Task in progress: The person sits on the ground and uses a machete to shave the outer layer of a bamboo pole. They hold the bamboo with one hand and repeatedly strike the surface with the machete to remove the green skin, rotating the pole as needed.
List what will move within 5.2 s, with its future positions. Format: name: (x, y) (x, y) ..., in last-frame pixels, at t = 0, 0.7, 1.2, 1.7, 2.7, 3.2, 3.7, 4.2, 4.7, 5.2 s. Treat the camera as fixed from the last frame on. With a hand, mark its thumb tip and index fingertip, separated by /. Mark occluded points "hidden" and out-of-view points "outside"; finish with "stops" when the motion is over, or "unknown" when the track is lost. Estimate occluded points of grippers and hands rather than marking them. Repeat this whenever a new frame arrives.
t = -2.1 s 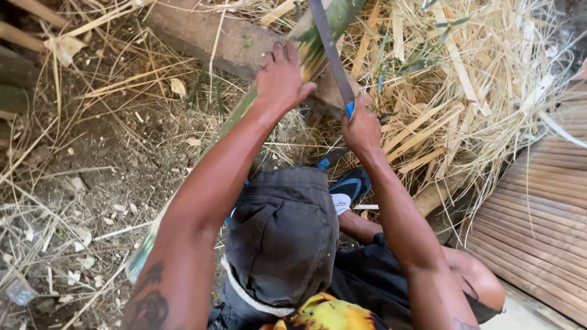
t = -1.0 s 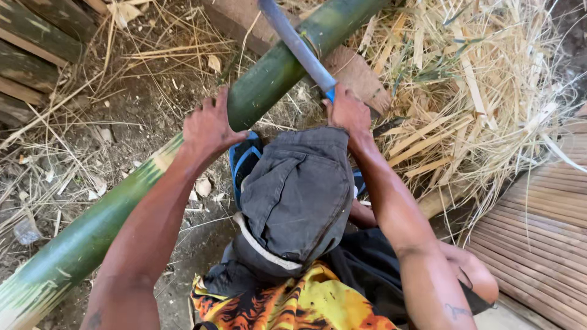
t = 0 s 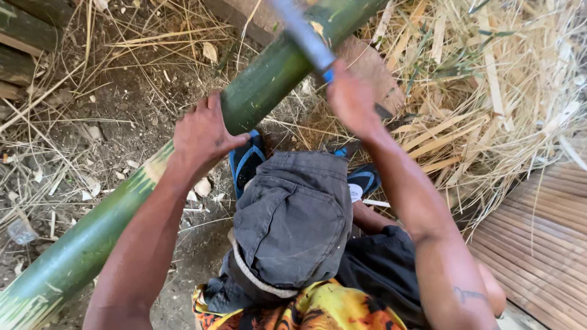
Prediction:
green bamboo pole: (225, 112) (228, 112) (230, 110) (231, 127) (225, 118) (226, 117) (227, 116) (232, 114) (230, 116) (228, 118)
machete with blue handle: (307, 41) (339, 32) (341, 24) (297, 37) (296, 43) (364, 26) (299, 39) (327, 23) (288, 40) (410, 33)
left hand: (249, 139)/(211, 92) (248, 137)/(214, 90) (249, 135)/(215, 88) (239, 153)/(226, 115) (249, 145)/(211, 99) (247, 146)/(210, 97) (248, 139)/(213, 94) (249, 136)/(217, 94) (246, 136)/(217, 98) (241, 139)/(216, 99)
right hand: (333, 77)/(336, 79) (350, 69)/(355, 48) (348, 59)/(352, 46) (338, 92)/(344, 79) (327, 95)/(332, 84) (375, 68)/(381, 57) (332, 93)/(334, 84) (350, 69)/(353, 59) (327, 89)/(330, 78) (398, 57)/(410, 47)

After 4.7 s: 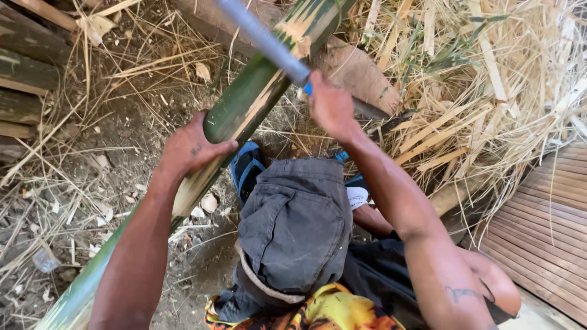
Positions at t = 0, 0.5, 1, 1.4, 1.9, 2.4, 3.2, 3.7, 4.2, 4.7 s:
green bamboo pole: (220, 128) (219, 130) (229, 146) (230, 148) (228, 149) (226, 145) (226, 145) (225, 146) (226, 144) (231, 150)
machete with blue handle: (271, 48) (393, 26) (251, 78) (262, 56) (319, 36) (263, 61) (259, 71) (342, 29) (245, 106) (337, 41)
left hand: (237, 146)/(207, 112) (233, 150)/(206, 113) (244, 167)/(211, 126) (247, 166)/(206, 127) (245, 164)/(207, 129) (243, 161)/(208, 129) (242, 158)/(209, 128) (242, 160)/(211, 127) (240, 160)/(218, 132) (245, 160)/(219, 128)
right hand: (315, 91)/(317, 80) (384, 51)/(394, 40) (309, 120)/(309, 100) (319, 101)/(319, 87) (346, 64)/(343, 60) (316, 103)/(319, 91) (317, 100)/(317, 83) (358, 53)/(361, 44) (306, 108)/(307, 109) (343, 63)/(352, 56)

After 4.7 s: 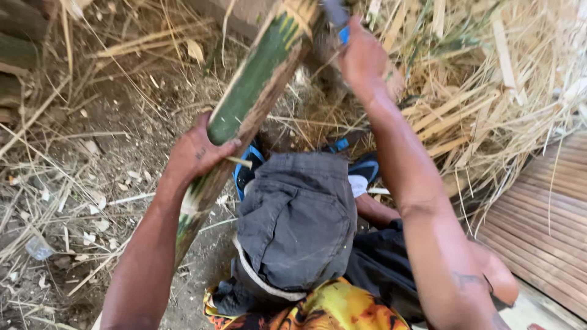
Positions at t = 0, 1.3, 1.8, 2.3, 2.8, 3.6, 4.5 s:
green bamboo pole: (223, 133) (219, 144) (218, 140) (218, 138) (214, 137) (213, 137) (209, 135)
machete with blue handle: (336, 15) (325, 11) (255, 36) outside (244, 41) (230, 58) (271, 23)
left hand: (238, 144)/(211, 110) (235, 164)/(191, 127) (233, 159)/(187, 117) (236, 159)/(190, 119) (231, 155)/(183, 115) (229, 154)/(183, 119) (226, 151)/(184, 113)
right hand: (341, 39)/(351, 32) (340, 41)/(342, 24) (305, 79)/(309, 73) (348, 31)/(350, 17) (303, 81)/(306, 73) (299, 91)/(297, 78) (311, 69)/(312, 60)

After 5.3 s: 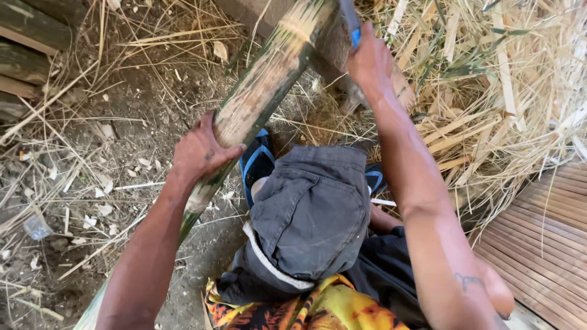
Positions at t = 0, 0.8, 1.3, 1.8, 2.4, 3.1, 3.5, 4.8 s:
machete with blue handle: (350, 18) (250, 91) (328, 26) (350, 31) (277, 43) (335, 25) (239, 107) (266, 39)
right hand: (360, 50)/(362, 37) (316, 95)/(311, 87) (348, 64)/(348, 53) (372, 76)/(376, 62) (324, 91)/(324, 79) (349, 59)/(351, 49) (299, 106)/(306, 110) (320, 75)/(323, 67)

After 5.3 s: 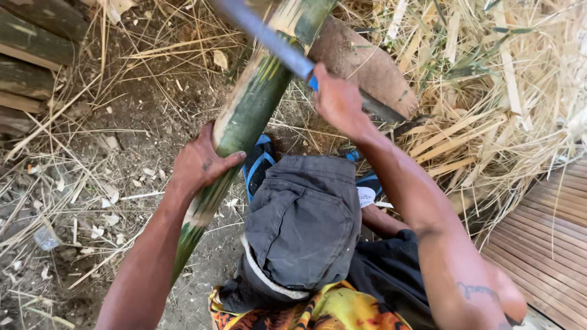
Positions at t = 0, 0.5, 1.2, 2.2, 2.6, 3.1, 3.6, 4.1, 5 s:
green bamboo pole: (229, 143) (232, 145) (230, 144) (226, 141) (225, 139) (223, 139) (242, 128) (238, 104) (216, 134)
machete with blue handle: (273, 43) (350, 24) (231, 97) (239, 86) (234, 60) (306, 38) (313, 23) (315, 21) (298, 38)
left hand: (244, 157)/(214, 122) (249, 159)/(207, 120) (246, 156)/(201, 118) (242, 155)/(203, 120) (240, 153)/(203, 121) (238, 152)/(201, 119) (283, 72)/(250, 41) (304, 59)/(268, 15) (251, 123)/(220, 74)
right hand: (319, 90)/(321, 79) (363, 54)/(367, 40) (305, 109)/(300, 102) (310, 93)/(308, 87) (302, 91)/(300, 82) (326, 75)/(327, 63) (341, 82)/(348, 65) (347, 84)/(354, 68) (338, 88)/(340, 77)

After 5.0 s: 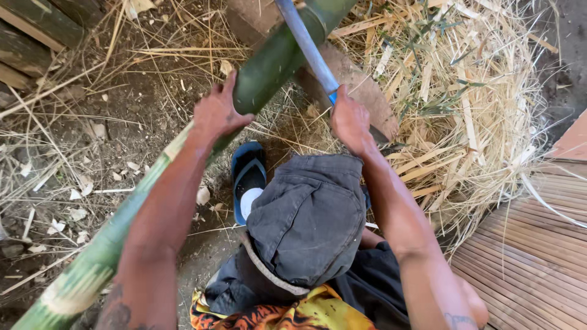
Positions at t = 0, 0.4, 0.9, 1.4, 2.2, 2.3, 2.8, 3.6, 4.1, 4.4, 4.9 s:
green bamboo pole: (216, 128) (228, 134) (216, 150) (221, 140) (222, 139) (220, 140) (220, 138) (220, 136) (224, 132) (227, 134) (231, 138)
machete with blue handle: (309, 50) (308, 57) (263, 73) (283, 55) (365, 31) (341, 32) (264, 53) (283, 54) (256, 73) (336, 42) (333, 50)
left hand: (253, 122)/(229, 71) (253, 149)/(237, 101) (230, 171)/(199, 128) (240, 160)/(206, 122) (240, 159)/(203, 121) (239, 157)/(202, 119) (238, 155)/(200, 121) (239, 151)/(201, 115) (243, 149)/(205, 117) (243, 154)/(208, 109) (240, 157)/(213, 111)
right hand: (339, 103)/(342, 93) (339, 104)/(345, 90) (298, 119)/(309, 101) (312, 100)/(320, 89) (364, 54)/(375, 47) (356, 63)/(363, 52) (302, 104)/(308, 90) (314, 100)/(319, 85) (312, 113)/(311, 99) (357, 75)/(361, 66) (335, 91)/(353, 88)

